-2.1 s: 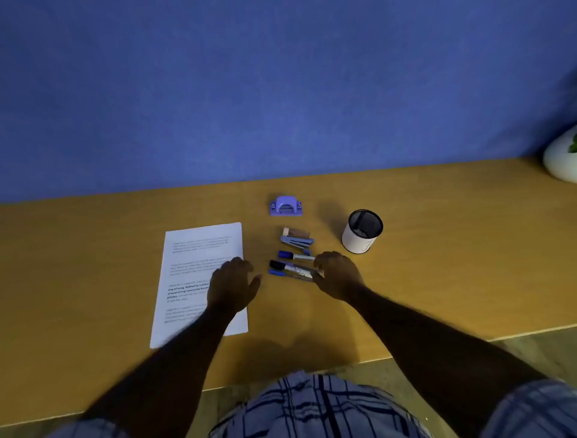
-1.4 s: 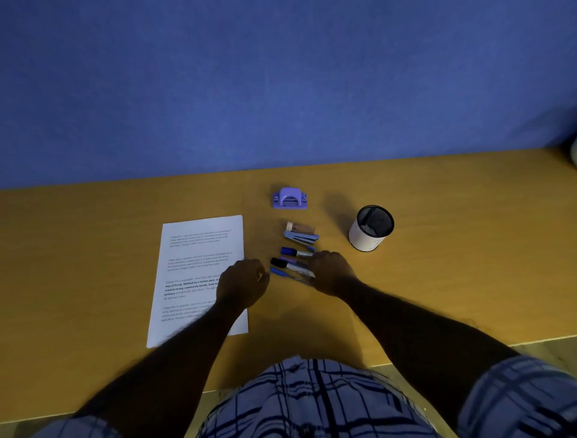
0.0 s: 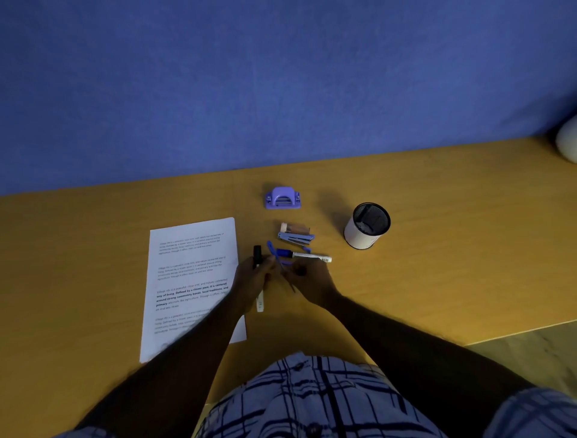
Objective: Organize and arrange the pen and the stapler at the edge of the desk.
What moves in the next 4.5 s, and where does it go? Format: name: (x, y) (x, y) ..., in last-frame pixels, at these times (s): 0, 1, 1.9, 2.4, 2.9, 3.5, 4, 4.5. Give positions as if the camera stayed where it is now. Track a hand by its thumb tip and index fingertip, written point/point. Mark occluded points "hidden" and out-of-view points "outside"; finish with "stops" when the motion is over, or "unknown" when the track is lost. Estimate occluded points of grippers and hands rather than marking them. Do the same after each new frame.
black-capped white marker: (259, 278) (258, 280) (254, 278) (248, 285) (268, 273) (300, 242) (297, 225) (301, 213)
blue ballpoint pen: (280, 266) (276, 283) (270, 272) (266, 271) (291, 262) (331, 211) (343, 177) (343, 175)
purple pen: (287, 263) (287, 263) (293, 264) (302, 283) (309, 269) (340, 211) (349, 176) (346, 173)
left hand: (271, 256)/(275, 263) (274, 264)/(272, 272) (269, 272)/(267, 283) (263, 273)/(265, 280) (290, 264)/(291, 263) (312, 222)/(313, 227) (303, 205)/(305, 213) (308, 195)/(308, 208)
right hand: (285, 271)/(288, 277) (292, 270)/(284, 261) (303, 265)/(300, 260) (296, 288)/(302, 284) (303, 259)/(295, 260) (328, 206)/(324, 207) (339, 169)/(339, 171) (344, 170)/(342, 174)

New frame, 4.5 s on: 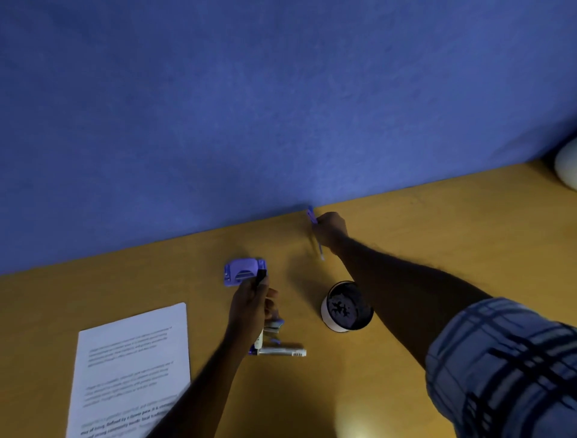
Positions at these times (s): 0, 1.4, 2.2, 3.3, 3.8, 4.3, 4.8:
black-capped white marker: (260, 309) (269, 300) (302, 237) (329, 230) (328, 239) (328, 234) (328, 234)
blue-capped white marker: (279, 351) (279, 351) (279, 351) (279, 351) (279, 351) (279, 351) (265, 353)
left hand: (268, 280)/(272, 292) (277, 272)/(281, 283) (295, 215)/(297, 225) (287, 269)/(287, 262) (256, 298)/(258, 292) (257, 356)/(261, 341) (252, 353)/(260, 336)
right hand: (317, 229)/(315, 232) (308, 227)/(320, 220) (305, 238)/(301, 236) (329, 231)/(334, 236) (316, 219)/(321, 220) (271, 319)/(269, 315) (270, 357)/(268, 337)

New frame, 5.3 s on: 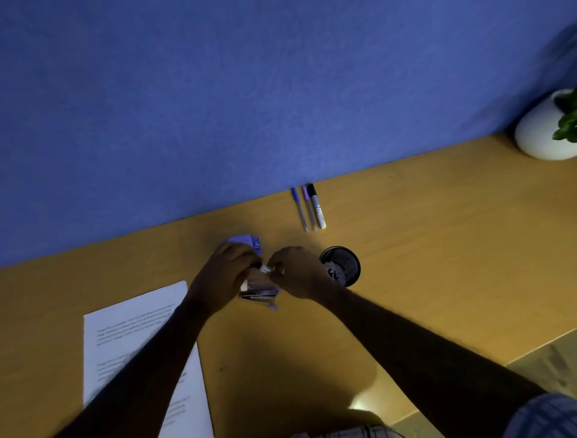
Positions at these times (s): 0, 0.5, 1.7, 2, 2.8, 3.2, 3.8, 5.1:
blue-capped white marker: (266, 268) (319, 206) (328, 202) stops
small brown tube with pale cap: (256, 284) (256, 284) (256, 284) (256, 284) (256, 284) (256, 284) hidden (338, 191)
small light-blue stapler: (261, 296) (261, 296) (261, 296) (261, 296) (261, 296) (262, 302) (265, 305) (285, 243)
left hand: (248, 271)/(258, 260) (281, 238)/(279, 213) (280, 251)/(279, 232) (268, 262)/(268, 241) (243, 304)/(241, 290) (252, 313)/(251, 295) (257, 316)/(260, 294) (293, 248)/(289, 241)
right hand: (268, 269)/(269, 265) (315, 201)/(325, 212) (325, 196)/(330, 201) (331, 202)/(336, 204) (265, 302)/(269, 286) (268, 312)/(269, 293) (261, 288)/(264, 278) (335, 186)/(344, 202)

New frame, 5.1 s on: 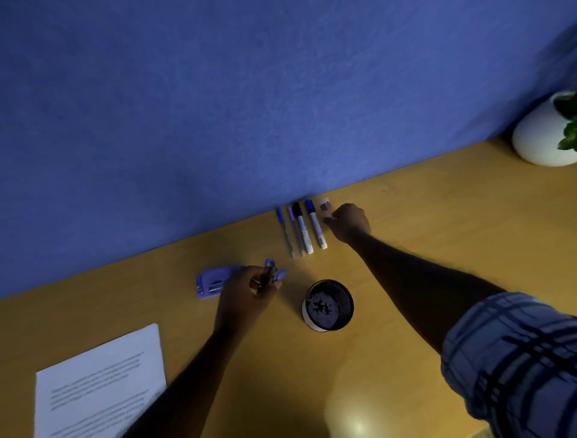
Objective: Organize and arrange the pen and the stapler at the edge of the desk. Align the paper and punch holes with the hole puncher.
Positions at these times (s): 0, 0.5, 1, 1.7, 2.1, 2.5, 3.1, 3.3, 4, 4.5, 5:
small light-blue stapler: (269, 275) (272, 254) (282, 238) (315, 228) (336, 235) stops
stack of printed paper: (101, 397) (101, 397) (101, 397) (101, 397) (101, 397) (101, 397) (101, 397) (101, 397) (101, 397) (101, 397) (126, 425)
left hand: (277, 283)/(272, 275) (280, 261)/(275, 256) (288, 245)/(284, 245) (299, 240)/(296, 235) (282, 254)/(279, 248) (277, 257)/(273, 251) (245, 298)/(238, 276) (225, 332)/(213, 294) outside/(104, 401) outside outside
right hand: (323, 206)/(334, 222) (321, 205)/(328, 214) (321, 207)/(319, 207) (315, 245)/(325, 245) (331, 241)/(344, 244) (336, 245)/(352, 233) (308, 254)/(314, 234) (276, 280)/(281, 239) (210, 399)/(209, 343) outside/(174, 385) (137, 429)/(152, 413)

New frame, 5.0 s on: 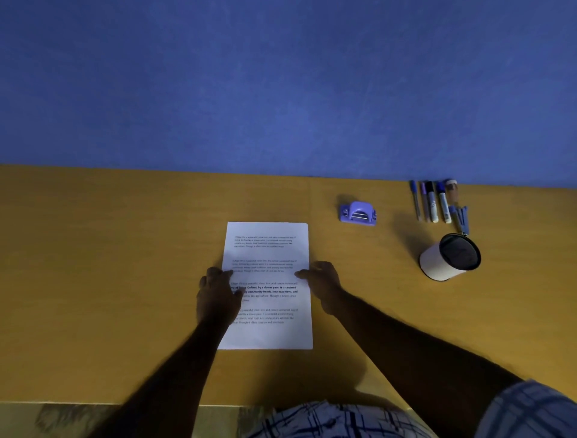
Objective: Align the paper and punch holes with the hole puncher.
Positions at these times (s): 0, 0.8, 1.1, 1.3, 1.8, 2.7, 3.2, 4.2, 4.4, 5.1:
stack of printed paper: (266, 284) (265, 285) (271, 283) (286, 274) (329, 262) (339, 268) (340, 267) (342, 263) stops
left hand: (244, 288)/(230, 272) (242, 289)/(229, 272) (243, 284)/(227, 269) (239, 280)/(224, 269) (304, 288)/(301, 277) (298, 258)/(300, 249) (301, 259)/(303, 251) (305, 250)/(300, 244) (304, 251)/(300, 244) (303, 245)/(299, 237)
right hand: (297, 275)/(305, 272) (296, 282)/(293, 274) (303, 282)/(300, 273) (318, 280)/(317, 270) (352, 280)/(352, 268) (407, 280)/(400, 277) (407, 281)/(403, 277) (403, 269)/(405, 265) (405, 276)/(408, 268) (408, 276)/(406, 266)

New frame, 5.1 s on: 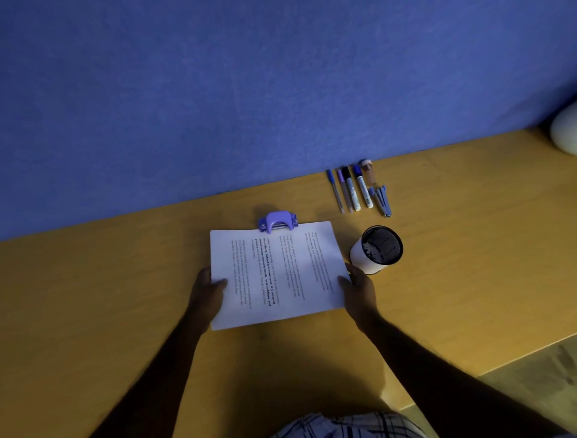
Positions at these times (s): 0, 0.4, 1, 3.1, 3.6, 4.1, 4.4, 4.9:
right hand: (342, 280)/(338, 267) (342, 287)/(350, 276) (291, 215)/(287, 203) unknown

